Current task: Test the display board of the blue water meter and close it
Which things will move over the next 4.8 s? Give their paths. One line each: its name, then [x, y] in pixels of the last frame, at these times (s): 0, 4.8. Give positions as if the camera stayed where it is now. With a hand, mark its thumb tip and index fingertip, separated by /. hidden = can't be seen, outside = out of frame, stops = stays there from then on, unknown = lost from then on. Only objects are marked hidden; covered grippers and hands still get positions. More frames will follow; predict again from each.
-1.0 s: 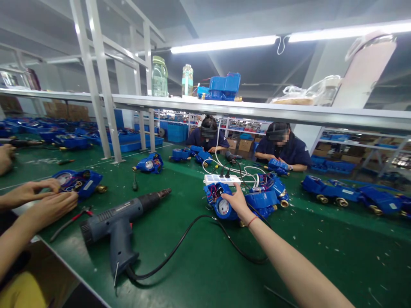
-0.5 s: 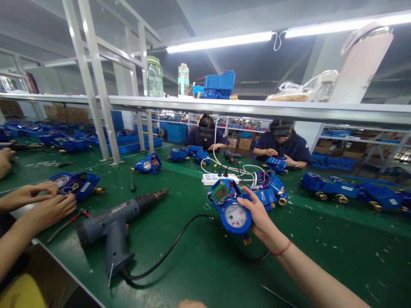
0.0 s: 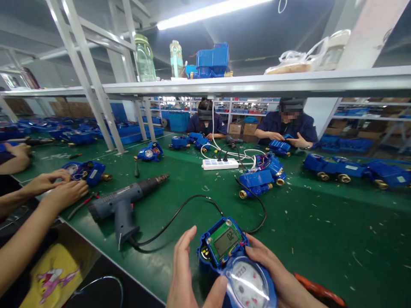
blue water meter with brass fittings: [256, 182] [209, 175]
right hand: [245, 244]/[238, 231] [214, 159]/[214, 163]

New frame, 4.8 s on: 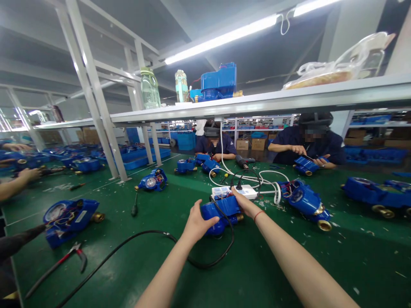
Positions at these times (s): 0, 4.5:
blue water meter with brass fittings: [222, 214] [185, 189]
blue water meter with brass fittings: [304, 201] [198, 191]
left hand: [215, 220]/[202, 203] [203, 198]/[190, 188]

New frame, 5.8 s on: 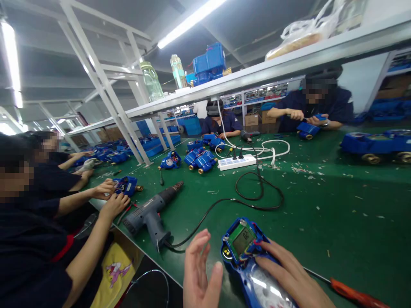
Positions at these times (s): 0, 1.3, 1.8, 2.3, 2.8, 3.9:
blue water meter with exposed display: hidden [267, 286] [266, 277] [267, 273] [267, 276] [260, 271]
orange-handled screwdriver: [350, 293] [349, 261] [367, 276] stops
left hand: [214, 251]/[206, 235] [259, 296]/[230, 247] [246, 266]/[231, 233] [262, 263]/[246, 228] [260, 267]/[242, 230] [253, 248]/[237, 219]

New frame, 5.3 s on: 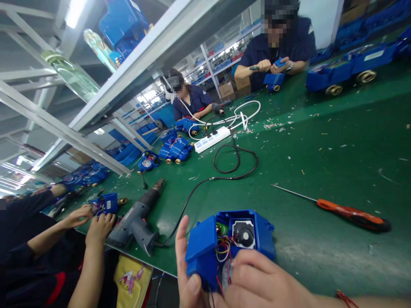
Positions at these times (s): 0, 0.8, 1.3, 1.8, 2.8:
blue water meter with exposed display: [232, 255] [230, 268] [226, 264] [216, 265] [207, 263]
left hand: [195, 271]/[185, 220] [199, 269]/[184, 216] [196, 262]/[186, 216] [192, 236]/[194, 217] [195, 271]/[181, 235]
right hand: [239, 298]/[218, 297] [224, 239]/[225, 246] [227, 234]/[227, 247] [220, 245]/[197, 239] [210, 263]/[200, 227]

